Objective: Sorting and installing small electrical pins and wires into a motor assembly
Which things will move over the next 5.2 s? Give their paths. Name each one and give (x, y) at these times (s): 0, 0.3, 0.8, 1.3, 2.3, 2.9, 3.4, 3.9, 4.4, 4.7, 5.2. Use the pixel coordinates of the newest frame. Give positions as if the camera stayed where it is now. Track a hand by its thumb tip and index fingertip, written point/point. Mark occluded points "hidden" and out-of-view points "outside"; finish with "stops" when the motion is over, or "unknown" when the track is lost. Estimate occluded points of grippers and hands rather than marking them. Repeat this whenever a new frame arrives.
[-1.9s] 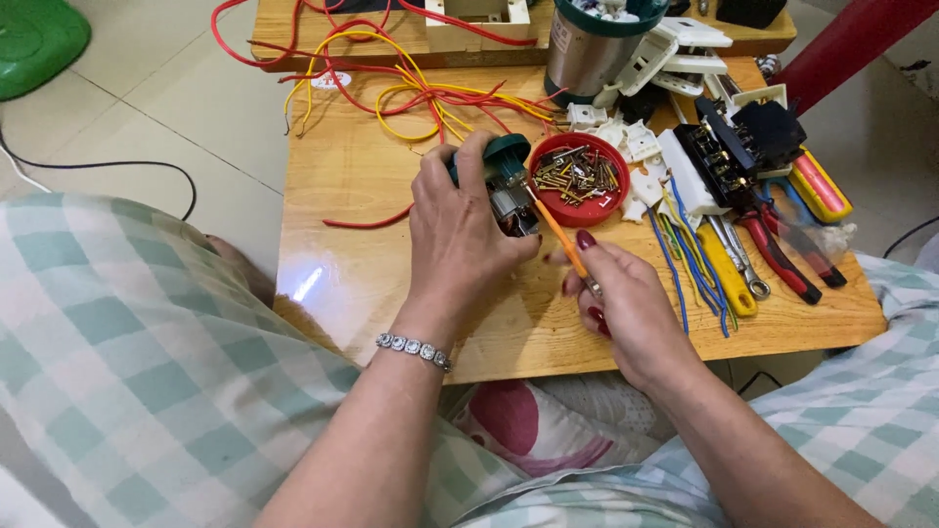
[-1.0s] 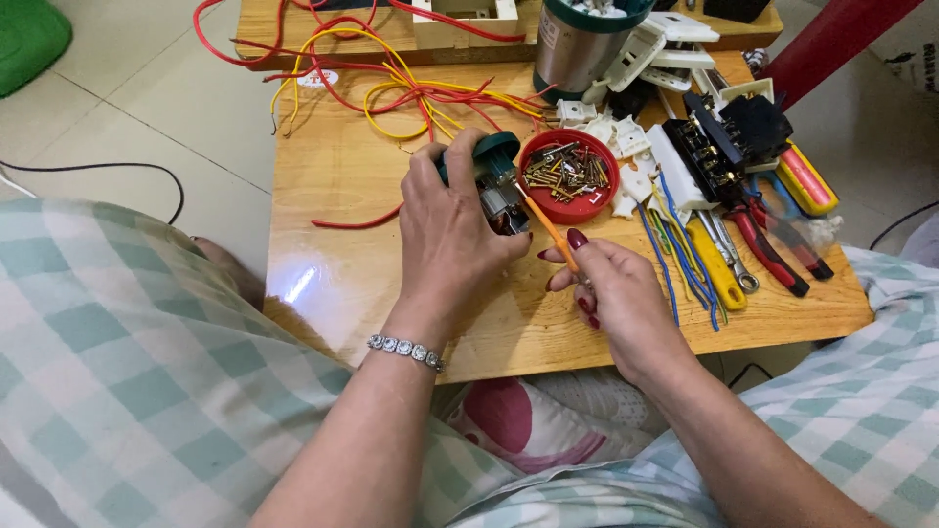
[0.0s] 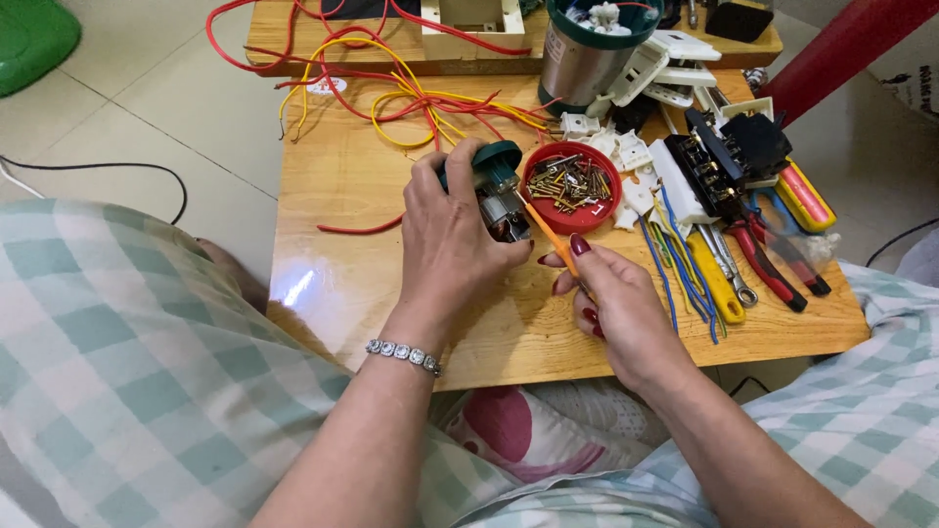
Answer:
motor assembly with green base: (493, 189) (493, 190) (490, 188) (489, 189) (489, 192) (488, 191) (489, 189) (485, 187) (478, 190) (471, 191) (483, 192)
orange screwdriver: (550, 235) (548, 232) (547, 229) (542, 231) (548, 237) (546, 238) (534, 224) (538, 236) (535, 235) stops
left hand: (515, 244)/(476, 136) (513, 246)/(475, 137) (508, 245)/(472, 136) (510, 247)/(471, 139) (512, 248)/(467, 142) (509, 246)/(463, 141) (510, 243)/(465, 140) (510, 241)/(458, 139) (508, 253)/(465, 144) (503, 238)/(451, 137) (532, 240)/(456, 139)
right hand: (576, 243)/(550, 257) (571, 249)/(552, 255) (555, 251)/(554, 248) (551, 259)/(550, 233) (556, 258)/(544, 228) (550, 260)/(535, 225) (555, 246)/(542, 232) (552, 231)/(549, 241) (543, 259)/(539, 235) stops

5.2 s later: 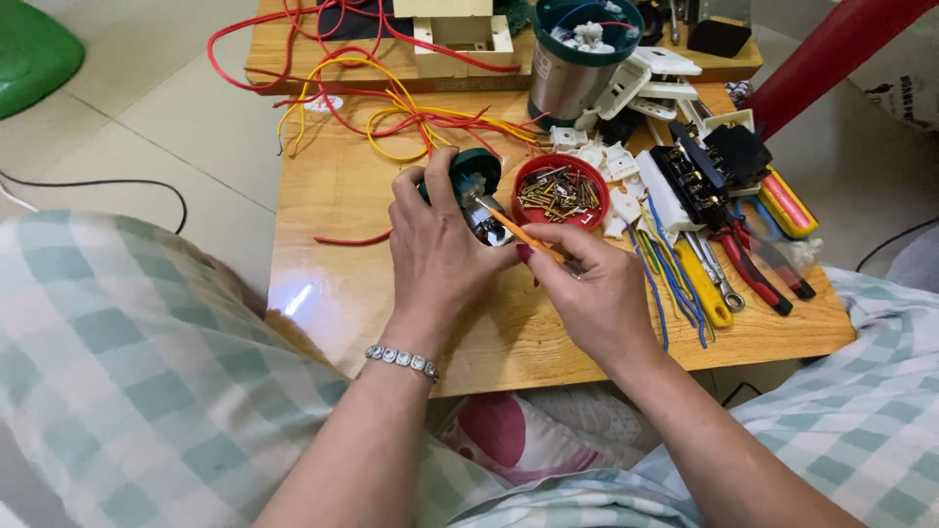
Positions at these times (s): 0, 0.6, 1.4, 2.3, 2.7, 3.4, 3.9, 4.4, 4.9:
left hand: (524, 240)/(448, 143) (513, 245)/(447, 152) (506, 253)/(449, 145) (514, 245)/(445, 157) (503, 247)/(445, 150) stops
right hand: (533, 256)/(525, 231) (531, 255)/(532, 254) (523, 254)/(524, 247) (530, 264)/(512, 240) (518, 269)/(507, 233) (518, 262)/(500, 231) (520, 259)/(507, 223) (517, 251)/(505, 221) (520, 253)/(501, 231)

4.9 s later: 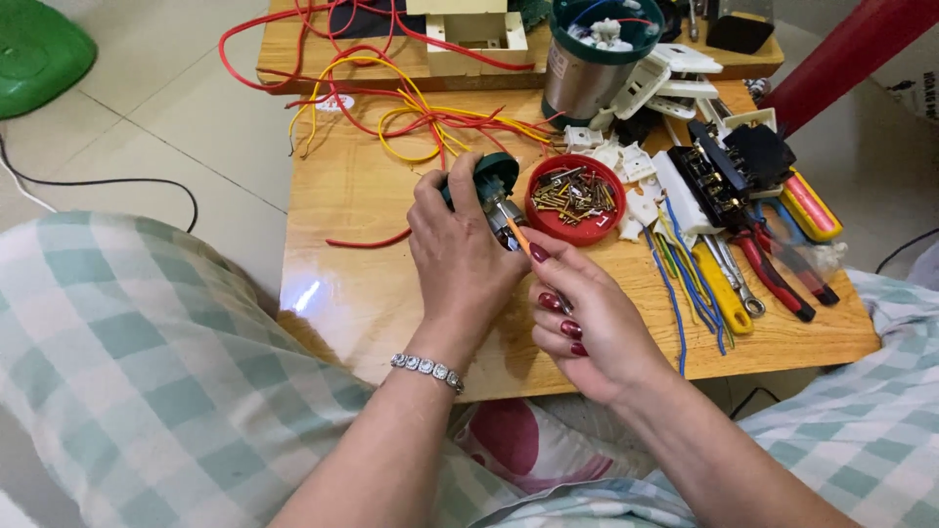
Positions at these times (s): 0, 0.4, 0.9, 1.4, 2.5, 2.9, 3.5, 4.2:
motor assembly with green base: (493, 197) (487, 189) (448, 178) (477, 206) (510, 220) (484, 203) (508, 193) (536, 191)
orange screwdriver: (524, 243) (539, 225) (625, 224) (626, 241) (623, 248) (623, 248) (623, 248) hidden
left hand: (515, 241)/(472, 146) (524, 225)/(449, 143) (368, 135)/(441, 155) (490, 146)/(430, 186) (485, 140)/(476, 183) (433, 122)/(458, 167) (460, 121)/(462, 160) (466, 124)/(473, 152)
right hand: (539, 254)/(519, 232) (555, 245)/(541, 222) (629, 259)/(631, 207) (620, 262)/(638, 213) (563, 240)/(542, 236) (536, 245)/(535, 230) (527, 218)/(519, 216) (567, 236)/(562, 223)

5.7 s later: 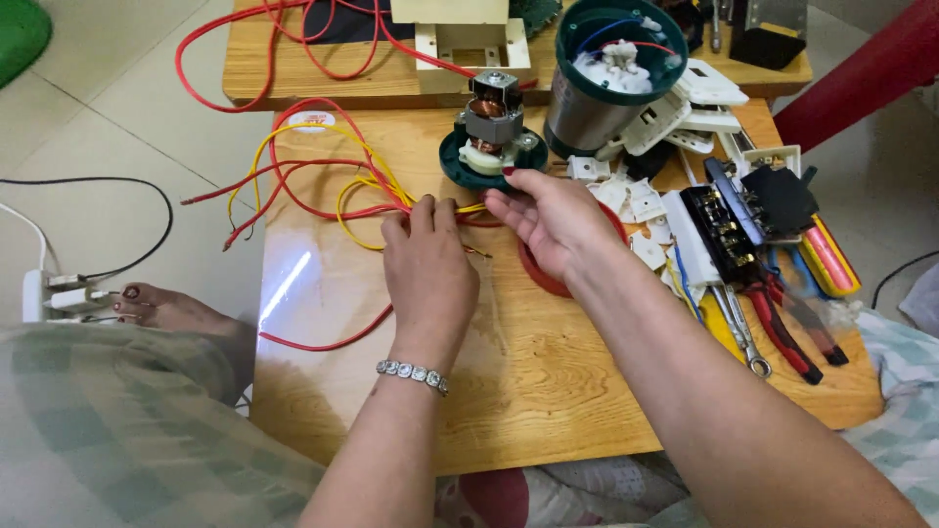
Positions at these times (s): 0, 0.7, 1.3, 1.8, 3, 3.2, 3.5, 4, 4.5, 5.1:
orange screwdriver: hidden hidden hidden hidden (631, 303) (629, 287) (656, 211) (674, 223) (664, 187) (680, 195)
red dish of pins and screws: (540, 270) (540, 270) (594, 265) (584, 280) (538, 287) (535, 299) (550, 299) (562, 297) stops
bundle of red and yellow wires: (374, 191) (374, 191) (400, 210) stops
white two-pin plug: (588, 169) (588, 169) (588, 169) (588, 169) (588, 169) (588, 169) (588, 169) (588, 169) (588, 169) (602, 184)
left hand: (442, 258)/(448, 203) (458, 244)/(448, 175) (494, 287)/(456, 241) (473, 295)/(450, 272) (493, 280)/(487, 248) (486, 284)/(488, 247) (500, 289)/(497, 246) (512, 290)/(511, 249) (524, 289)/(509, 249) (525, 288)/(507, 246)
right hand: (512, 173)/(509, 178) (518, 191)/(521, 173) (618, 330)/(607, 294) (611, 339)/(598, 312) (633, 334)/(636, 287) (640, 309)/(632, 276) (670, 230)/(662, 208) (706, 232)/(694, 216) (695, 205)/(687, 185) (723, 209)/(704, 189)

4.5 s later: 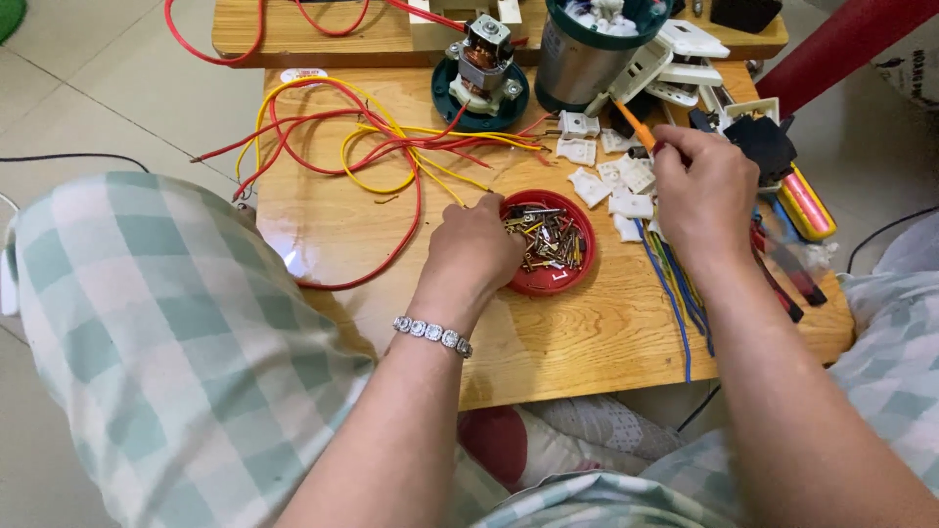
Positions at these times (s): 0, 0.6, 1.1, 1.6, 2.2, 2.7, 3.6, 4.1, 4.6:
orange screwdriver: (638, 128) (652, 134) (654, 163) (645, 188) (654, 194) (634, 175) (573, 192) (701, 190) (703, 219)
red dish of pins and screws: (544, 241) (544, 244) (544, 244) (543, 242) (541, 241) (540, 239) (542, 251) (537, 232) (527, 229)
white two-pin plug: (578, 125) (580, 125) (577, 144) stops
left hand: (510, 240)/(495, 206) (511, 239)/(494, 203) (510, 238)/(493, 200) (510, 238)/(492, 200) (510, 237)/(491, 201) (508, 236)/(492, 200) (493, 244)/(500, 208) (481, 230)/(484, 192) (500, 234)/(472, 194)
right hand: (669, 150)/(661, 134) (694, 150)/(677, 136) (691, 171)/(678, 154) (688, 194)/(671, 185) (703, 197)/(684, 188) (676, 189)/(655, 178) (623, 200)/(594, 187) (746, 195)/(730, 183) (747, 222)/(731, 211)

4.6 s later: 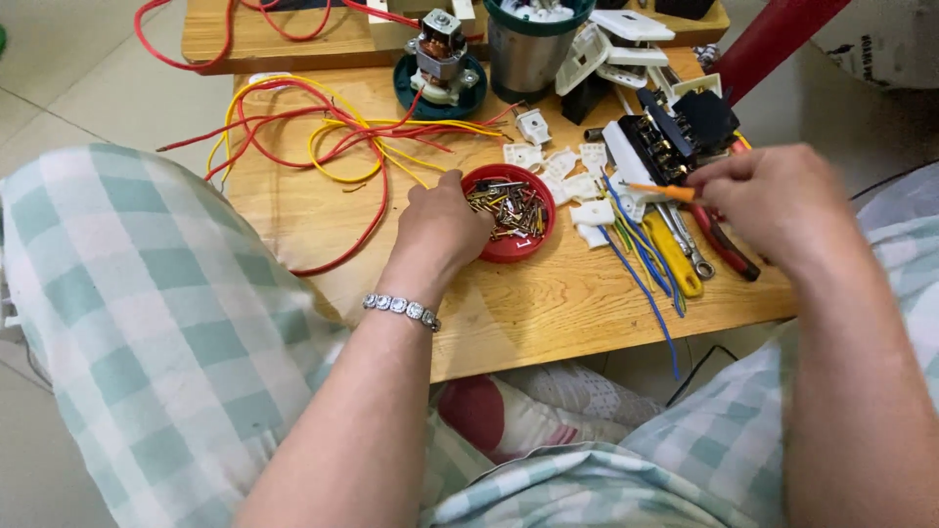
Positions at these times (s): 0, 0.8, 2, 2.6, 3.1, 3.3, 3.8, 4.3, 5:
orange screwdriver: (669, 192) (574, 172) (583, 149) (588, 143) stops
red dish of pins and screws: (506, 213) (512, 207) (511, 199) stops
left hand: (479, 217)/(452, 181) (468, 218)/(456, 181) (485, 208)/(453, 178) (489, 206)/(456, 175) (489, 206)/(459, 172) (481, 202)/(461, 170) (442, 171)/(431, 142) (413, 176)/(419, 163) (446, 119)/(447, 115)
right hand: (708, 192)/(694, 183) (604, 204)/(595, 187) (592, 182)/(592, 167) (574, 192)/(568, 179) (565, 195)/(564, 173) (567, 195)/(569, 172) (571, 190)/(565, 175) (572, 189)/(563, 176) (576, 187)/(569, 170)

